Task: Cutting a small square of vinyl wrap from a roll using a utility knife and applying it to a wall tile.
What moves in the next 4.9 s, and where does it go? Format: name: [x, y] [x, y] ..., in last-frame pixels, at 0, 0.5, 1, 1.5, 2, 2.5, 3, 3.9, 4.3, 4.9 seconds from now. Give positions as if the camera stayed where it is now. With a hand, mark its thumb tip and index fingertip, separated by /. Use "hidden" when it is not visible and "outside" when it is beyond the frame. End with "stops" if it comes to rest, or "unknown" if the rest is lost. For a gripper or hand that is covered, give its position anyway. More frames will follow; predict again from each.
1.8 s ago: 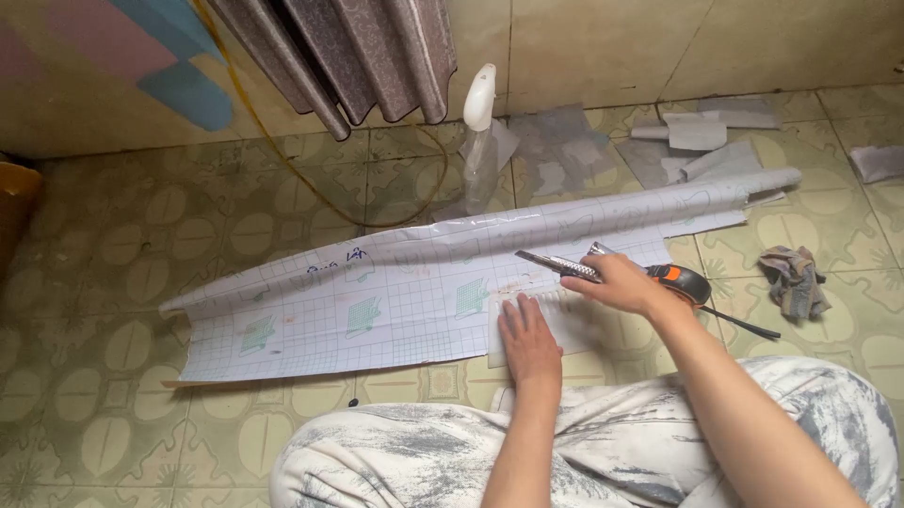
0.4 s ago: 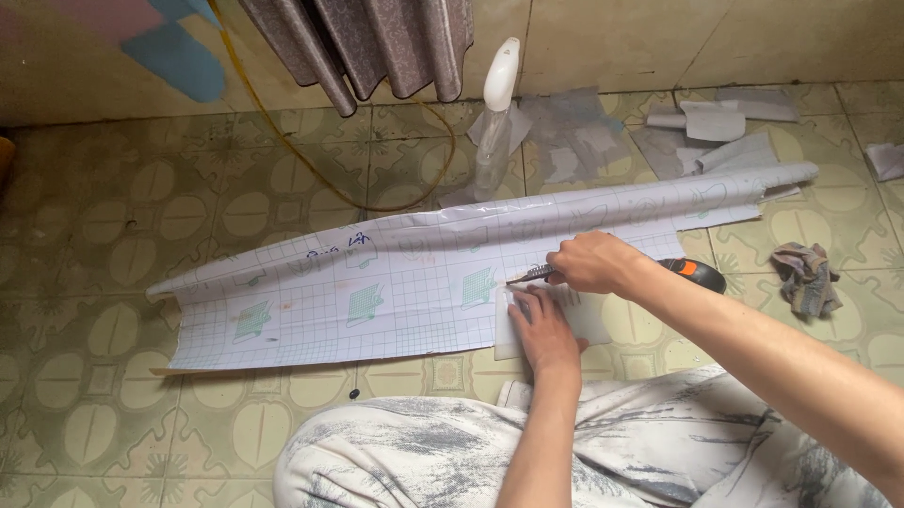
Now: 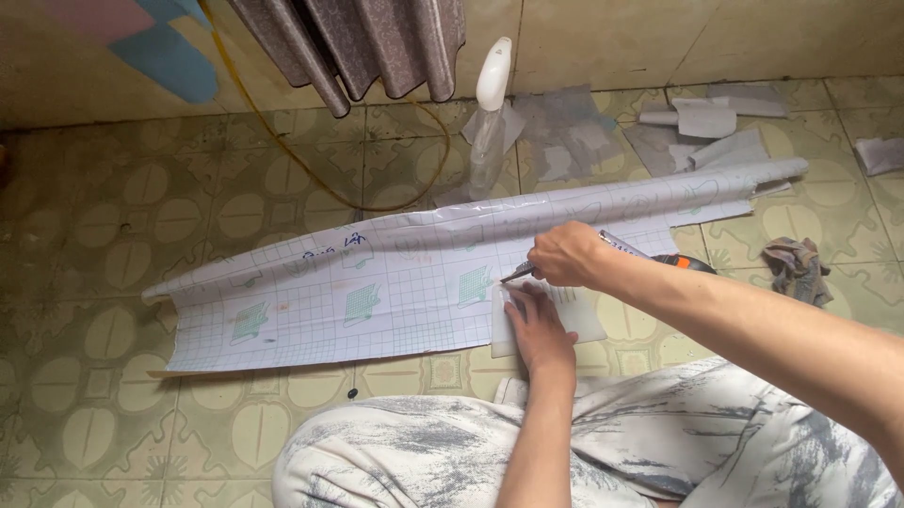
utility knife: [535, 265] [560, 265] [544, 265] [542, 270] [552, 266] [551, 269] [549, 271] [546, 270] [538, 271] [562, 266]
right hand: [538, 270]/[554, 264] [565, 270]/[587, 265] [548, 273]/[572, 265] [548, 271]/[568, 271] [557, 267]/[578, 267] [556, 274]/[580, 272] [553, 277]/[575, 272] [550, 277]/[572, 271] [543, 277]/[564, 270] [565, 272]/[586, 264]

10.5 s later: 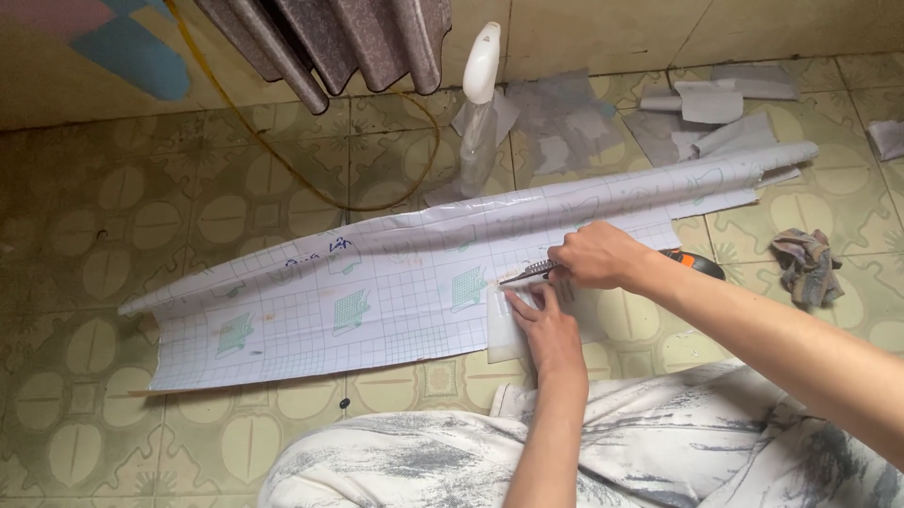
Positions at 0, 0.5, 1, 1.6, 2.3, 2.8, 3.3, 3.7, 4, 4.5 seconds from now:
utility knife: [545, 268] [557, 266] [562, 267] [583, 258] [571, 257] [589, 256] stops
right hand: [553, 275]/[573, 262] [563, 273]/[586, 261] [569, 274]/[589, 265] [590, 267]/[607, 258] [577, 266]/[597, 256] [595, 267]/[615, 256] [602, 265]/[620, 254] [604, 267]/[626, 260] [605, 269]/[624, 259] [600, 266]/[618, 257]

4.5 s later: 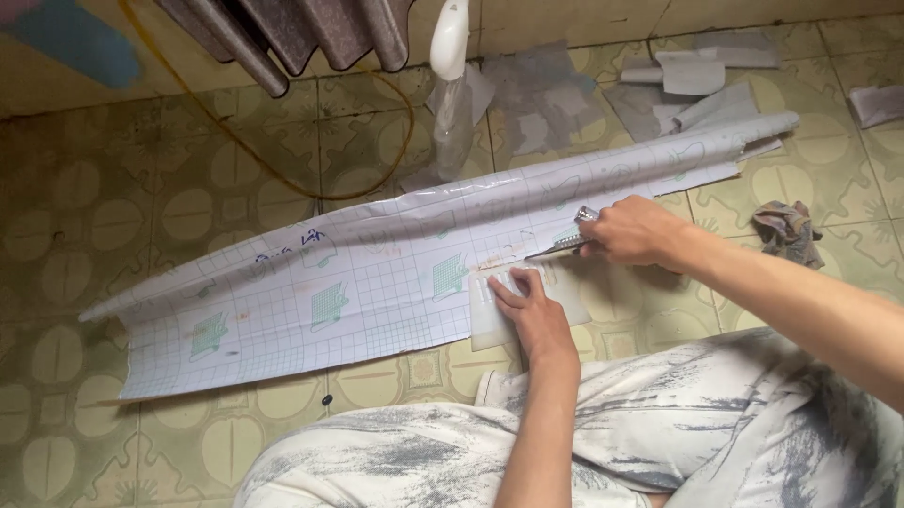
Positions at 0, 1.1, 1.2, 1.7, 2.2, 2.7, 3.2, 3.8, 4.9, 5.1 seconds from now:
utility knife: [575, 243] [578, 237] [569, 241] [565, 245] [558, 251] [545, 253] [562, 248] [599, 230] [604, 262] [604, 262]
translucent plastic scraper card: [527, 302] [528, 301] [527, 302] [526, 306] [525, 302] [525, 303] [525, 302] [526, 308] [543, 351] [543, 351]
left hand: [533, 312]/[518, 282] [532, 309]/[518, 281] [532, 311]/[518, 283] [532, 313]/[517, 286] [533, 310]/[517, 283] [532, 310]/[517, 284] [532, 310]/[518, 283] [529, 317]/[519, 292] [497, 305]/[473, 276] [496, 306]/[473, 277]
right hand: [582, 251]/[600, 240] [586, 248]/[607, 238] [576, 251]/[596, 243] [573, 253]/[589, 247] [565, 259]/[583, 253] [551, 264]/[571, 253] [571, 255]/[586, 247] [599, 244]/[623, 244] [521, 275]/[545, 247] [524, 267]/[545, 249]

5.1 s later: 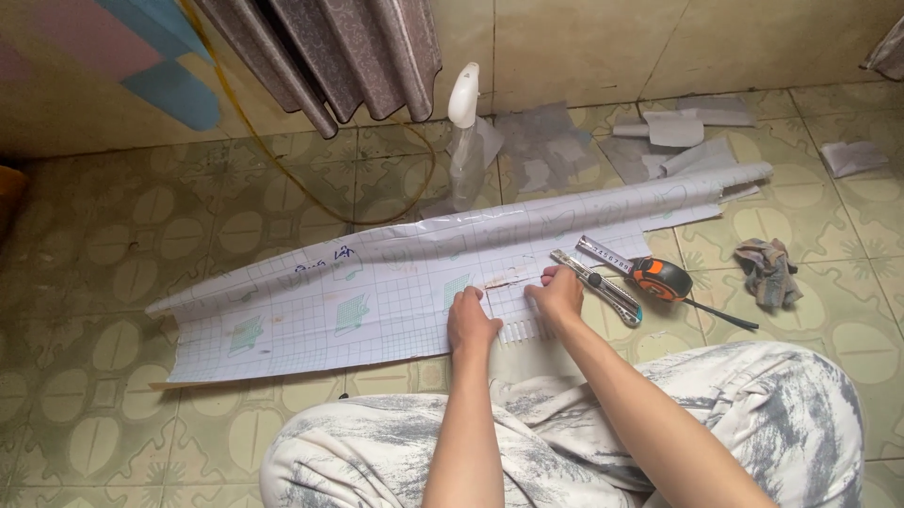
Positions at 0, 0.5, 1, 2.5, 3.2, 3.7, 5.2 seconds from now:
utility knife: [597, 285] [597, 285] [597, 285] [597, 285] [597, 285] [586, 282] [572, 281]
translucent plastic scraper card: [534, 356] [534, 356] [534, 356] [534, 356] [534, 356] [539, 367] [520, 315]
left hand: [498, 325]/[478, 298] [504, 303]/[493, 301] [493, 299]/[496, 294] [514, 303]/[507, 279] [514, 302]/[508, 279] [552, 366]/[534, 332] [520, 348]/[530, 311]
right hand: [526, 292]/[545, 277] [534, 292]/[543, 273] [530, 298]/[548, 287] [527, 313]/[544, 305] [531, 314]/[545, 309] [606, 304]/[601, 276] [561, 297]/[574, 297]

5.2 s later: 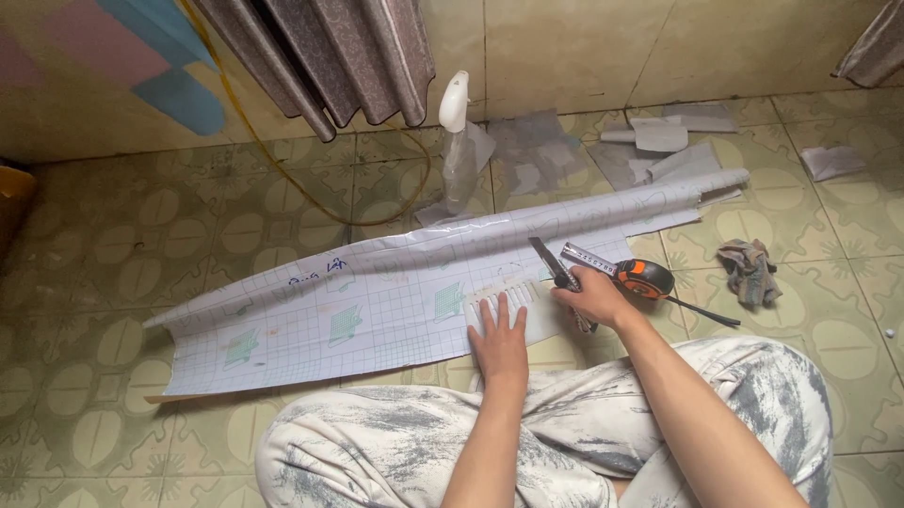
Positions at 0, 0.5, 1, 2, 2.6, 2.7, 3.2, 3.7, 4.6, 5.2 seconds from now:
translucent plastic scraper card: [511, 313] [514, 325] [514, 326] [514, 328] [516, 326] [515, 327] [517, 326] [516, 326] [520, 330] [522, 332]
left hand: [513, 346]/[523, 310] [510, 357]/[517, 318] [529, 350]/[511, 304] [531, 341]/[508, 302] [532, 342]/[508, 302] [531, 342]/[508, 302] [533, 342]/[520, 302] [522, 341]/[520, 303] [525, 347]/[525, 306] [533, 331]/[529, 312]
right hand: [553, 296]/[566, 296] [556, 310]/[565, 298] [555, 306]/[564, 295] [549, 304]/[564, 296] [550, 304]/[566, 296] [550, 304]/[565, 295] [551, 306]/[565, 291] [556, 286]/[553, 273] [561, 275]/[566, 273] [571, 269]/[566, 269]

